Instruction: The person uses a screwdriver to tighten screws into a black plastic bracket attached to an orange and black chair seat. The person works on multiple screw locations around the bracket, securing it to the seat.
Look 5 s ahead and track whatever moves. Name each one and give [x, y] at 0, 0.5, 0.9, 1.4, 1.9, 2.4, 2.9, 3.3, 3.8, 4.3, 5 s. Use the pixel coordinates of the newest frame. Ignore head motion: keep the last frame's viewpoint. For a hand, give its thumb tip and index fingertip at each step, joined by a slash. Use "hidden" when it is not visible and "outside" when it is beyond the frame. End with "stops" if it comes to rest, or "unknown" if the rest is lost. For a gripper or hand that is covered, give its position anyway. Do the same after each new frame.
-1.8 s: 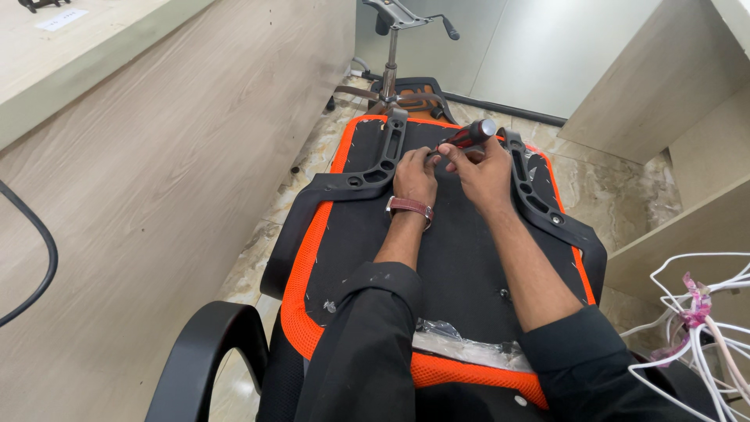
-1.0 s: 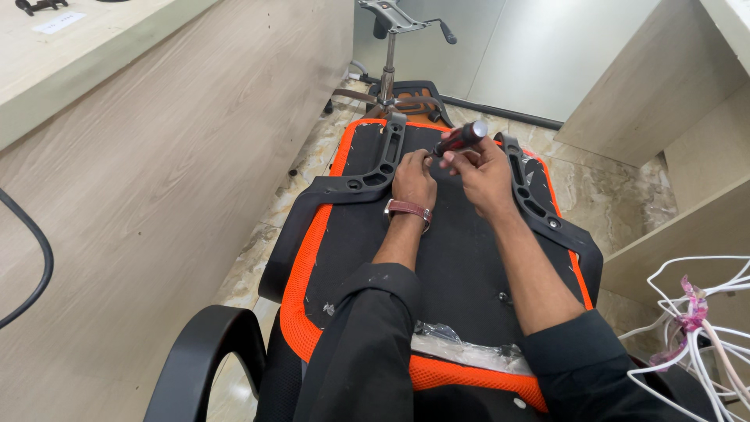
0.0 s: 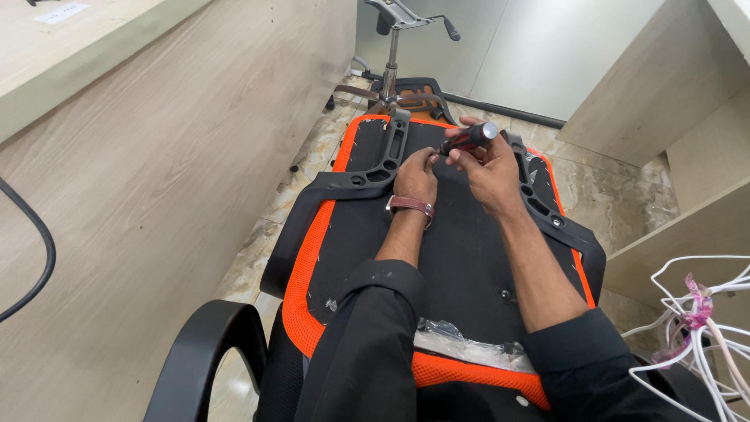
red and black screwdriver: [464, 138] [467, 138] [467, 143] [468, 144] [467, 131] [469, 128] [468, 120] [465, 129] [460, 129] [452, 121] [468, 132]
left hand: [432, 155]/[431, 150] [432, 155]/[433, 149] [434, 158]/[433, 150] [435, 157]/[433, 152] [430, 162]/[425, 150] [426, 169]/[426, 156] [422, 167]/[420, 156] [420, 173]/[417, 162] [427, 161]/[425, 160] [418, 176]/[418, 161] [418, 175]/[424, 151]
right hand: [455, 154]/[464, 124] [457, 151]/[465, 126] [446, 154]/[456, 135] [444, 153]/[456, 138] [448, 139]/[456, 131] [451, 133]/[463, 130] [450, 127]/[461, 123] [447, 134]/[461, 131] [452, 140]/[461, 116] [441, 139]/[448, 119] [448, 137]/[456, 131]

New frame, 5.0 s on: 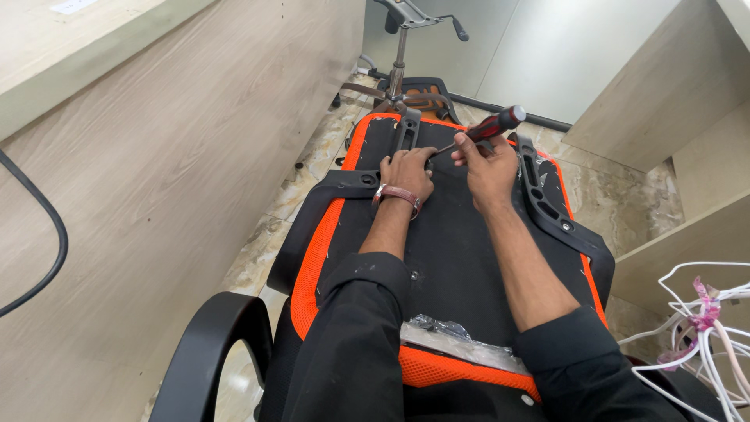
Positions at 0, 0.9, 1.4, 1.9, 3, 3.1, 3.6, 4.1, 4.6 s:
left hand: [427, 173]/[435, 150] [424, 184]/[436, 148] stops

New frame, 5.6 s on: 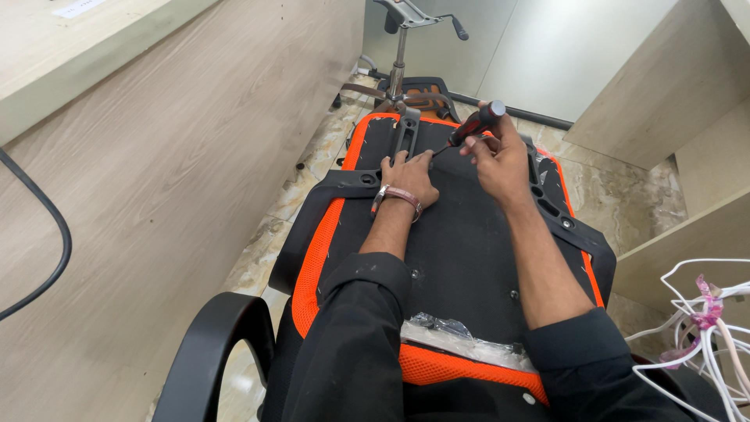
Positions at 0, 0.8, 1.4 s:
right hand: [470, 139]/[483, 102] [466, 136]/[480, 130] [464, 135]/[481, 123]

